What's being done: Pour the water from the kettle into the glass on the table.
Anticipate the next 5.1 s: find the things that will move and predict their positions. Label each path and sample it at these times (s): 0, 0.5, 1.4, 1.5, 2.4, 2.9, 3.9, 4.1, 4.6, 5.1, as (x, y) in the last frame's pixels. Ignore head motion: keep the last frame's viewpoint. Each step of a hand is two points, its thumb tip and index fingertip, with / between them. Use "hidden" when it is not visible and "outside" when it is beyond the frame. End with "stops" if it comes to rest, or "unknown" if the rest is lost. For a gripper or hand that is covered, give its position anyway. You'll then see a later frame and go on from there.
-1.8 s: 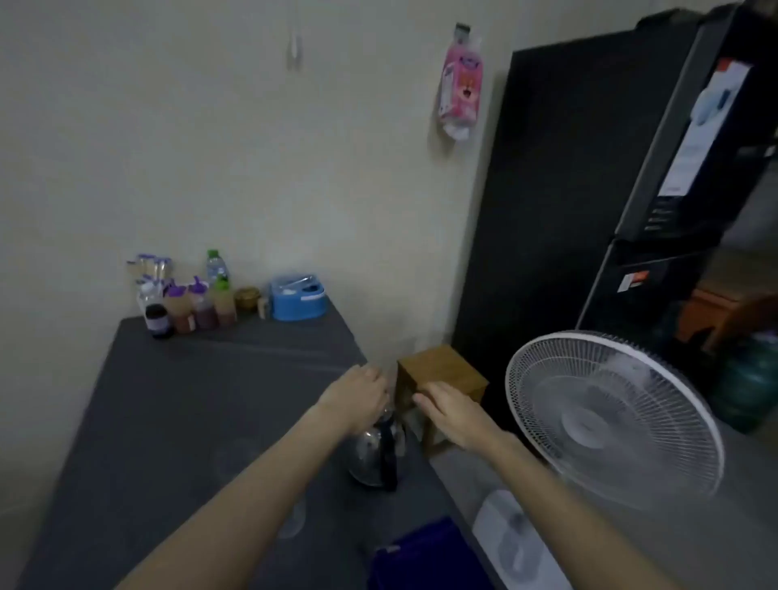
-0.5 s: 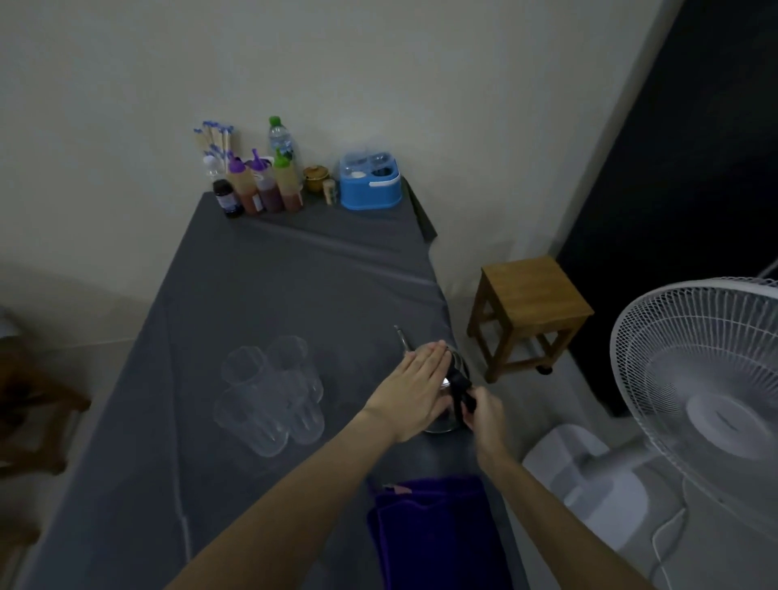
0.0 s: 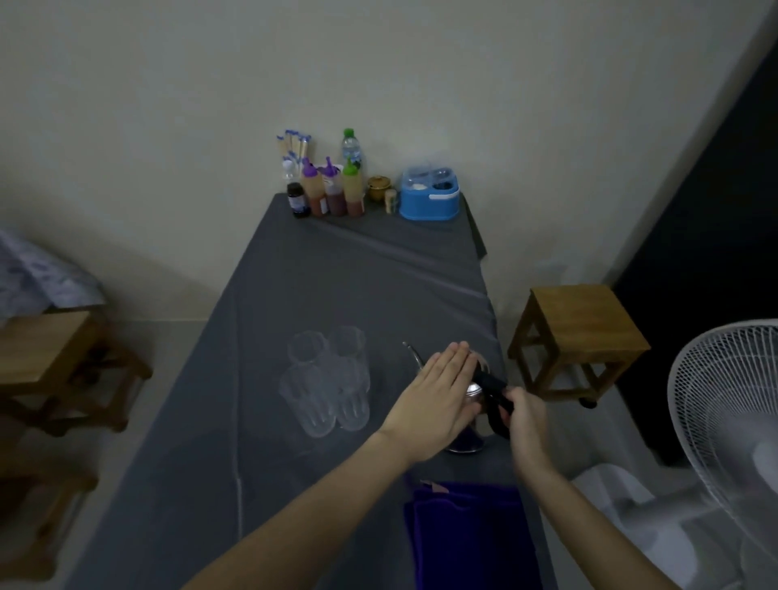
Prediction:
stainless steel kettle with black handle: (468, 406) (436, 420) (432, 406) (432, 404) (434, 390) (437, 385) (440, 392) (438, 406) (407, 424) (362, 413)
left hand: (477, 399)/(471, 351) (435, 399)/(419, 350) (411, 388)/(388, 340) (409, 387)/(386, 339) (410, 376)/(382, 331) (415, 371)/(384, 326) (418, 376)/(393, 329) (421, 384)/(406, 333) (400, 394)/(402, 337) (339, 393)/(342, 330)
right hand: (507, 392)/(494, 400) (470, 373)/(460, 390) (442, 343)/(444, 370) (440, 341)/(444, 370) (436, 327)/(440, 351) (438, 322)/(447, 350) (445, 328)/(447, 358) (458, 345)/(453, 368) (461, 367)/(445, 391) (404, 341)/(401, 365)

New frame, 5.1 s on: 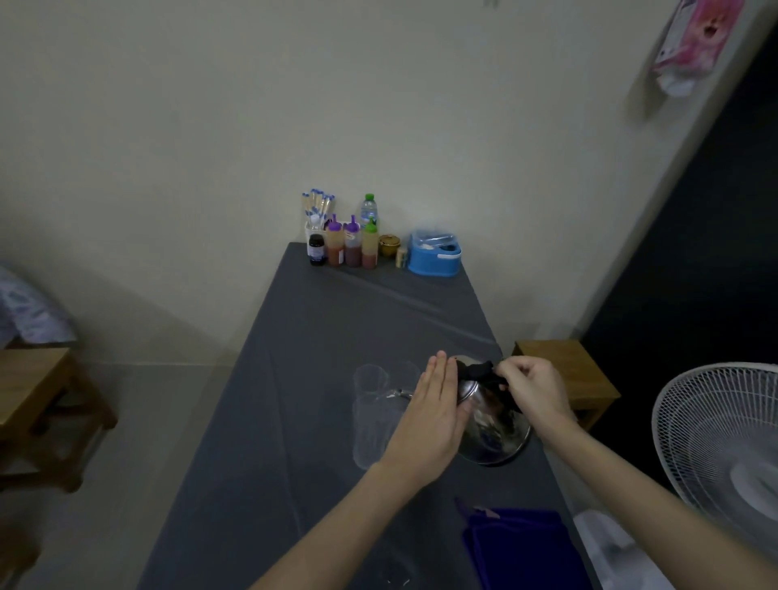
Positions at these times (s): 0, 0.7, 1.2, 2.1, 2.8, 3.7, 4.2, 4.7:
stainless steel kettle with black handle: (489, 417) (480, 409) (476, 401) (476, 401) (481, 413) (499, 374) (499, 359) (496, 349)
left hand: (472, 400)/(450, 354) (454, 400)/(430, 355) (449, 393)/(424, 351) (450, 393)/(422, 353) (457, 394)/(437, 354) (490, 351)/(463, 324) (478, 351)/(448, 325) (471, 346)/(442, 317)
right hand: (495, 366)/(492, 385) (476, 353)/(480, 377) (468, 347)/(472, 370) (466, 346)/(469, 368) (483, 363)/(487, 387) (502, 335)/(498, 349) (488, 320)/(492, 337) (478, 307)/(480, 323)

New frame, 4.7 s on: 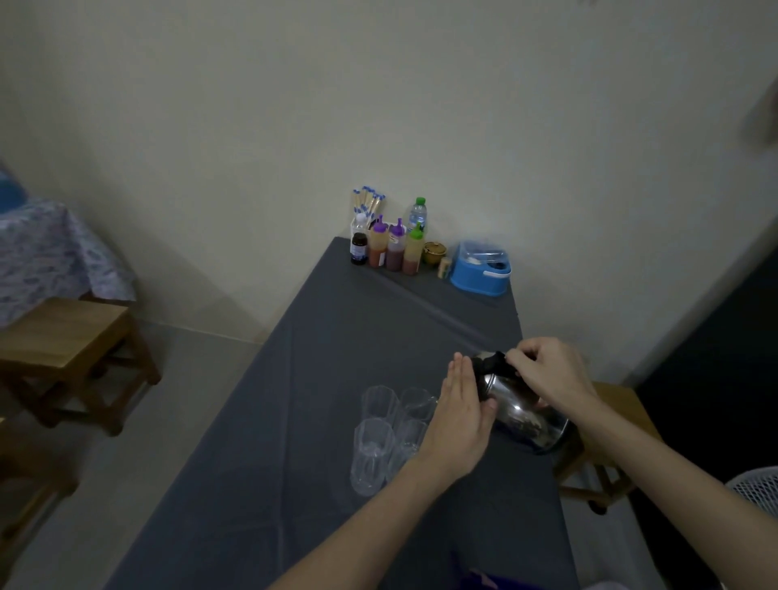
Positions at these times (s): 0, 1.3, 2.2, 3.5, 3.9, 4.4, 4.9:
stainless steel kettle with black handle: (521, 406) (521, 417) (493, 411) (461, 381) (454, 378) stops
left hand: (491, 397)/(465, 355) (489, 405)/(469, 361) (486, 380)/(470, 340) (429, 380)/(398, 346) (422, 378)/(388, 347) (418, 381)/(380, 352) (417, 385)/(381, 353)
right hand: (508, 353)/(507, 371) (513, 365)/(514, 388) (516, 363)/(506, 377) (435, 333)/(445, 356) (422, 330)/(435, 349) (413, 334)/(428, 353) (414, 339)/(431, 359)

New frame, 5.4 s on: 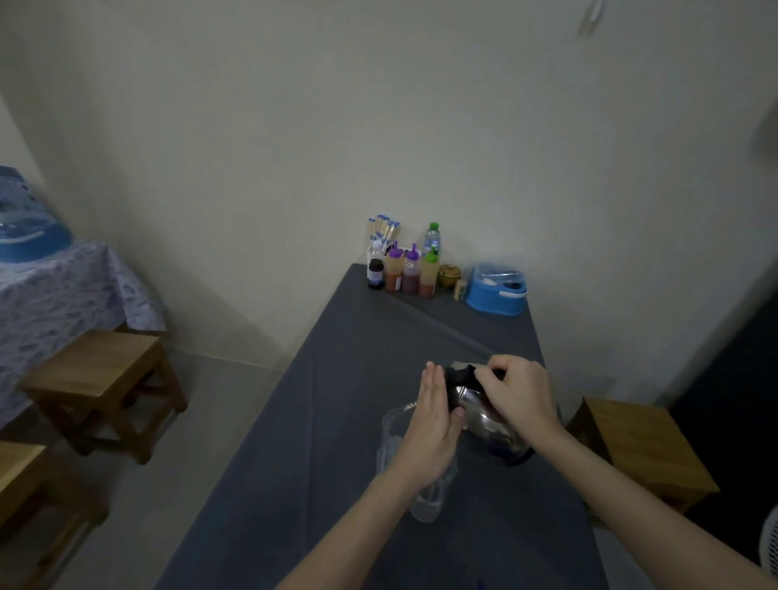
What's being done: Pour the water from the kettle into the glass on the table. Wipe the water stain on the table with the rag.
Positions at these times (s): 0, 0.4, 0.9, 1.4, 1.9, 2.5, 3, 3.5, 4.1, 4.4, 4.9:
stainless steel kettle with black handle: (486, 416) (526, 447) (559, 508) (547, 489) stops
left hand: (461, 405)/(436, 363) (530, 424)/(502, 376) (579, 481)/(574, 443) (580, 490)/(582, 454) (558, 537)/(558, 491) outside outside/(233, 587) stops
right hand: (479, 365)/(483, 387) (548, 401)/(546, 426) (606, 492)/(601, 501) (593, 501)/(587, 506) (580, 539)/(589, 544) outside outside outside outside outside outside/(316, 577)

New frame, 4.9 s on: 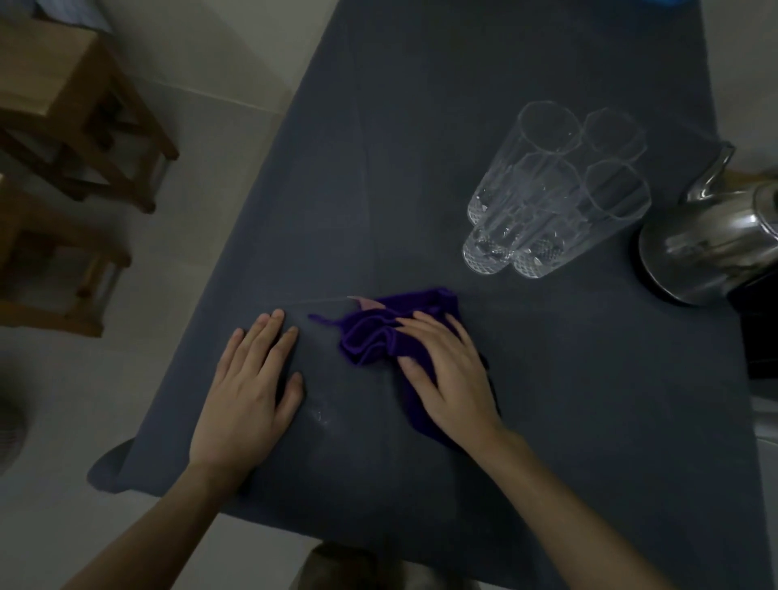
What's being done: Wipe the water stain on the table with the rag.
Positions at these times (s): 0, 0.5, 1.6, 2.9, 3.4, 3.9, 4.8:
purple rag: (413, 353) (396, 424) (581, 470) (389, 429) (594, 471) (590, 459) (539, 441)
right hand: (406, 350)/(399, 328) (376, 459)/(354, 430) (571, 516)/(563, 441) (392, 469)/(377, 418) (593, 498)/(587, 448) (581, 475)/(572, 439) (547, 475)/(540, 423)

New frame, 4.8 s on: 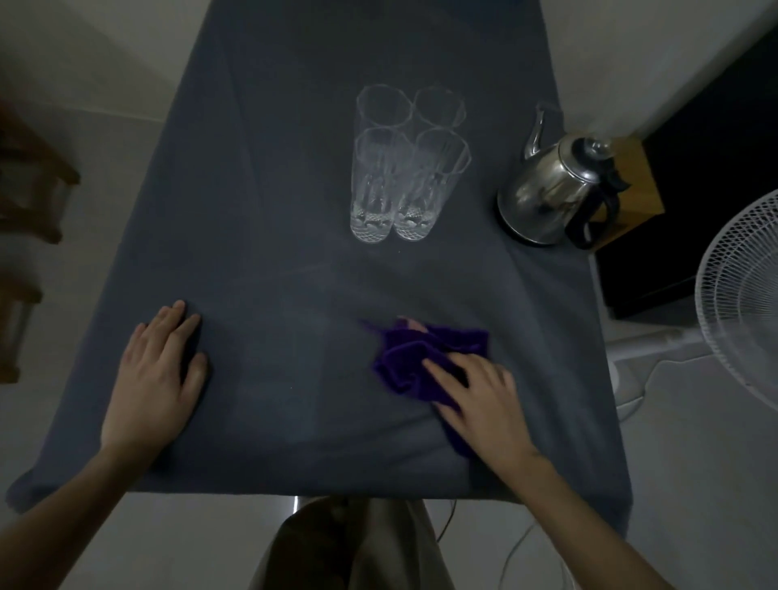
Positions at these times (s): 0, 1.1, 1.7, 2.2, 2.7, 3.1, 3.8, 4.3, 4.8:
purple rag: (434, 375) (297, 396) (513, 332) (293, 338) (492, 300) (324, 344) (535, 364) (270, 406) (478, 335)
right hand: (440, 400)/(431, 359) (301, 424)/(286, 391) (499, 325)/(509, 305) (296, 366)/(274, 329) (482, 297)/(495, 281) (301, 377)/(308, 345) (527, 372)/(539, 357) (239, 443)/(225, 404) (478, 348)/(482, 324)

